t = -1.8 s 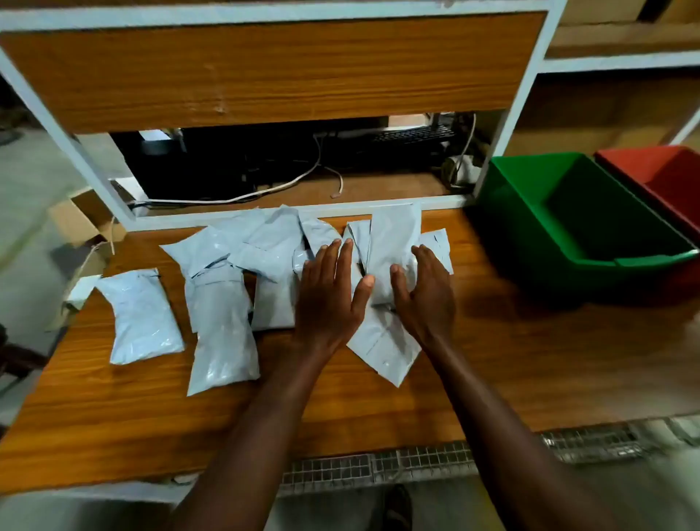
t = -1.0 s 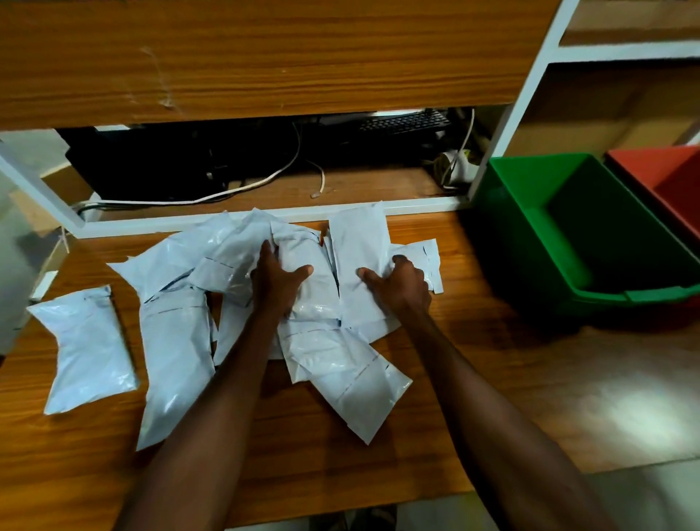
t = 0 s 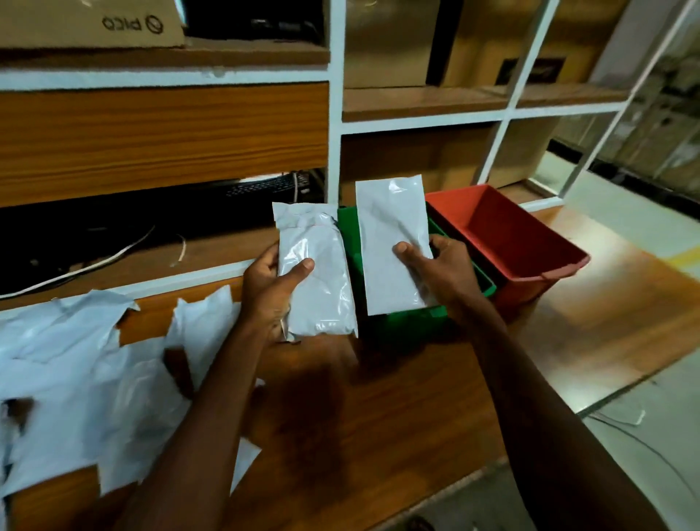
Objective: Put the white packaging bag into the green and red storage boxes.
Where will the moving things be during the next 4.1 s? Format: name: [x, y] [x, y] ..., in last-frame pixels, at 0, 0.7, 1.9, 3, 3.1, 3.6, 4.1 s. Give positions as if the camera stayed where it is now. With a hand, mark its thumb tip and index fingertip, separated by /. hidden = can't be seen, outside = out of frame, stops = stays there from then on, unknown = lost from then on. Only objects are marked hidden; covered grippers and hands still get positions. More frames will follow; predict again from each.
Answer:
white packaging bag: [315, 272] [379, 258] [376, 281] stops
white packaging bag: [394, 245] [407, 246] [403, 271] stops
white packaging bag: [137, 411] [137, 411] [137, 411] [137, 411] [137, 411] [147, 402] [143, 393]
white packaging bag: [208, 334] [208, 334] [208, 334] [208, 334] [208, 334] [216, 349] [220, 352]
left hand: [313, 262]/[298, 247] [381, 247]/[354, 222] [395, 297]/[374, 255] outside [126, 513]/[97, 492] [134, 392]/[84, 393] [142, 384]/[111, 384]
right hand: [399, 247]/[403, 248] [411, 243]/[415, 235] [410, 285]/[400, 271] [223, 448]/[242, 451] [216, 423]/[237, 427] [217, 339]/[254, 332] [201, 352]/[236, 345]

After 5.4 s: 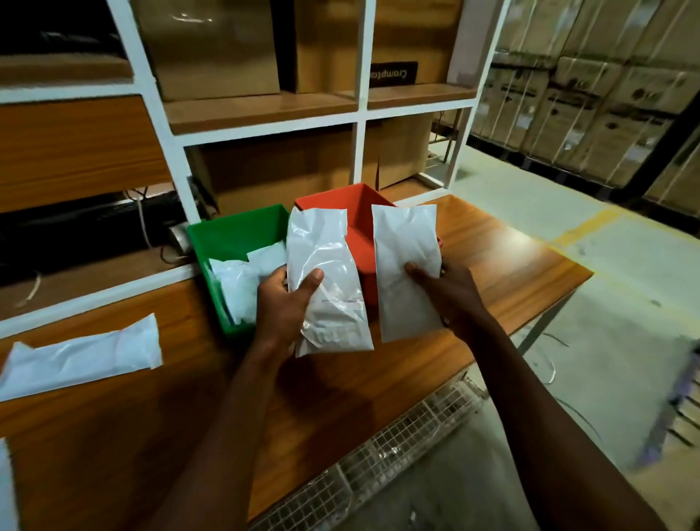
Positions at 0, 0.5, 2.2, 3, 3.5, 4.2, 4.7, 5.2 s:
white packaging bag: [326, 282] [345, 222] [343, 257] [354, 250] stops
white packaging bag: [407, 272] [400, 206] [371, 243] [377, 247] stops
left hand: [319, 272]/[314, 269] [343, 208]/[334, 210] [366, 258]/[340, 232] unknown
right hand: [406, 262]/[413, 255] [397, 196]/[403, 196] [371, 241]/[367, 238] unknown

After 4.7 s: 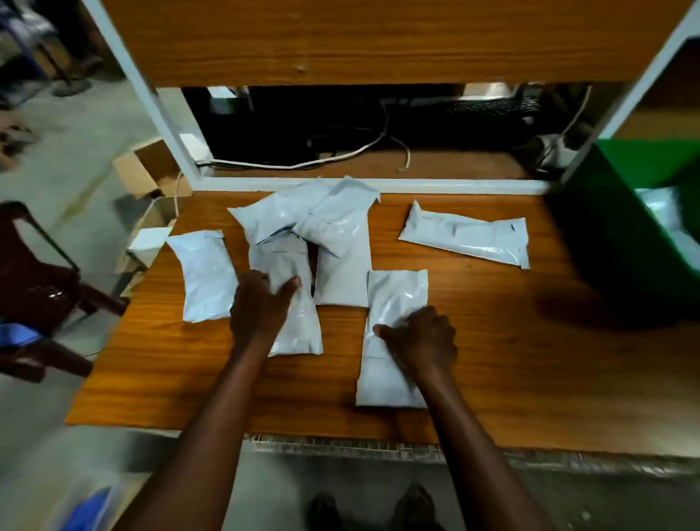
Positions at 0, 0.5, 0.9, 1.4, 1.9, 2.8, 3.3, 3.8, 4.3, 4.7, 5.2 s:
white packaging bag: [288, 296] [292, 307] [377, 326] [599, 398] outside outside outside outside outside outside outside
white packaging bag: [394, 337] [402, 329] [468, 355] outside outside outside outside outside outside outside outside
left hand: [299, 275]/[266, 278] [303, 287]/[284, 303] [393, 316]/[383, 312] [635, 399]/[611, 386] outside outside outside outside outside outside outside
right hand: [373, 326]/[421, 318] [380, 313]/[417, 302] [451, 339]/[478, 323] outside outside outside outside outside outside outside outside

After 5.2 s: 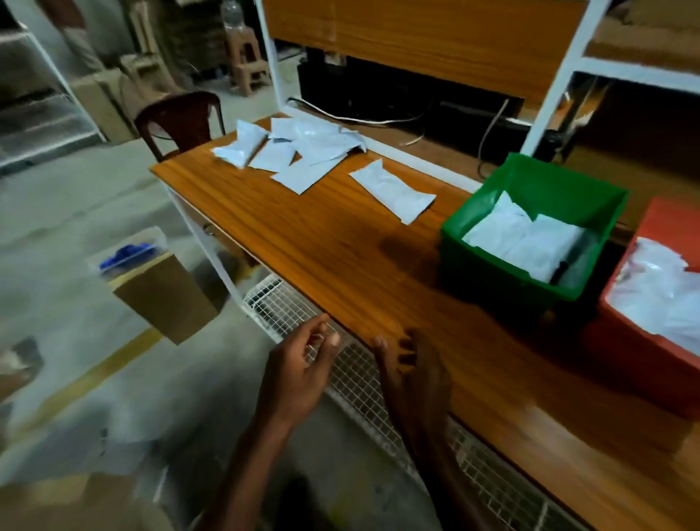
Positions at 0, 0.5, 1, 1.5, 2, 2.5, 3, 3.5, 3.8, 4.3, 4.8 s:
white packaging bag: [306, 172] [306, 172] [306, 172] [303, 172] [318, 191] [317, 188] [314, 199] [314, 214] [312, 207] [355, 244] [453, 221]
white packaging bag: [392, 192] [392, 192] [392, 192] [391, 190] [376, 214] [363, 219] [353, 224] [350, 233] [353, 230] [400, 299] [529, 276]
white packaging bag: [329, 146] [329, 146] [329, 146] [329, 146] [344, 160] [338, 156] [339, 169] stops
left hand: [334, 337]/[327, 316] [263, 251]/[264, 236] [300, 192]/[301, 183] [323, 160]/[321, 158] [321, 194]/[326, 182] [322, 186]/[322, 162] [317, 198]/[325, 183] [310, 213]/[323, 209] [311, 207]/[323, 196] [353, 248]/[371, 229] [456, 230]/[473, 202]
right hand: [379, 338]/[407, 323] [298, 245]/[331, 246] [333, 188]/[362, 189] [371, 163]/[392, 171] [356, 193]/[376, 196] [343, 200]/[368, 202] [330, 205]/[358, 205] [330, 216]/[351, 217] [333, 215]/[356, 215] [378, 283]/[414, 282] [506, 264]/[549, 265]

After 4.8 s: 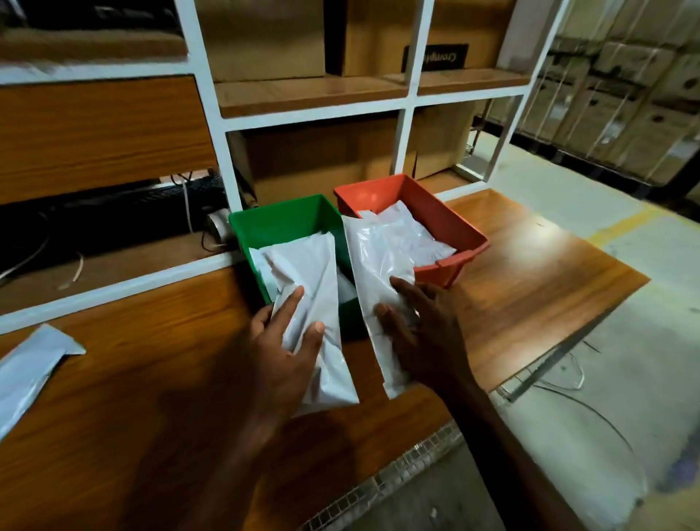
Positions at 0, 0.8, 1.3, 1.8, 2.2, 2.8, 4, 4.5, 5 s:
white packaging bag: [306, 317] [288, 261] [284, 278] [274, 285] stops
white packaging bag: [383, 298] [320, 254] [320, 268] [312, 272] stops
white packaging bag: [30, 372] [30, 372] [30, 372] [30, 372] [30, 372] [30, 372] [30, 372] outside outside
left hand: [316, 322]/[299, 287] [301, 255]/[283, 234] [301, 288]/[286, 262] [307, 264]/[281, 256] [288, 384]/[247, 371] outside outside outside outside
right hand: [381, 308]/[392, 281] [316, 251]/[320, 247] [325, 278]/[323, 270] [326, 253]/[326, 255] [318, 340]/[318, 324] outside outside/[23, 373] outside/[21, 367] outside

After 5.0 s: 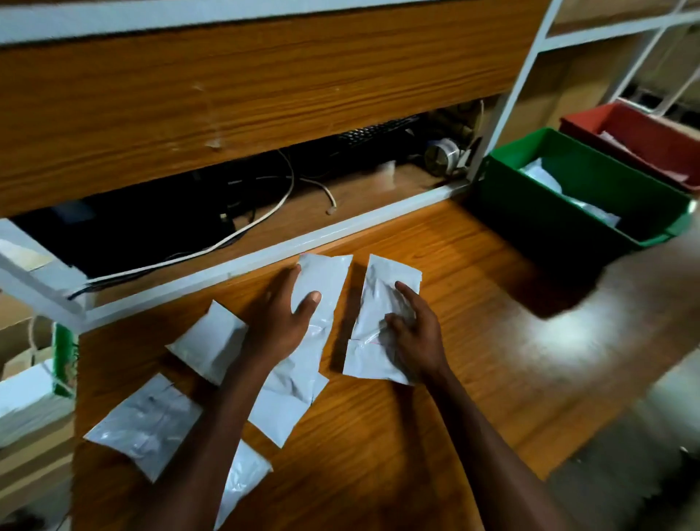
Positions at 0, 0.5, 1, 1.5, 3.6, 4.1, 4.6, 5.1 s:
white packaging bag: [305, 334] [478, 374] outside outside [578, 181] [617, 168] [613, 161] [613, 161]
white packaging bag: [382, 319] [556, 382] outside outside [635, 163] [690, 143] outside hidden
left hand: [316, 292]/[295, 263] [500, 350]/[469, 303] outside outside [621, 176]/[601, 148] [670, 140]/[647, 122] outside outside
right hand: [391, 315]/[396, 286] [556, 378]/[580, 347] outside outside [634, 181]/[610, 168] [675, 146]/[658, 145] outside outside

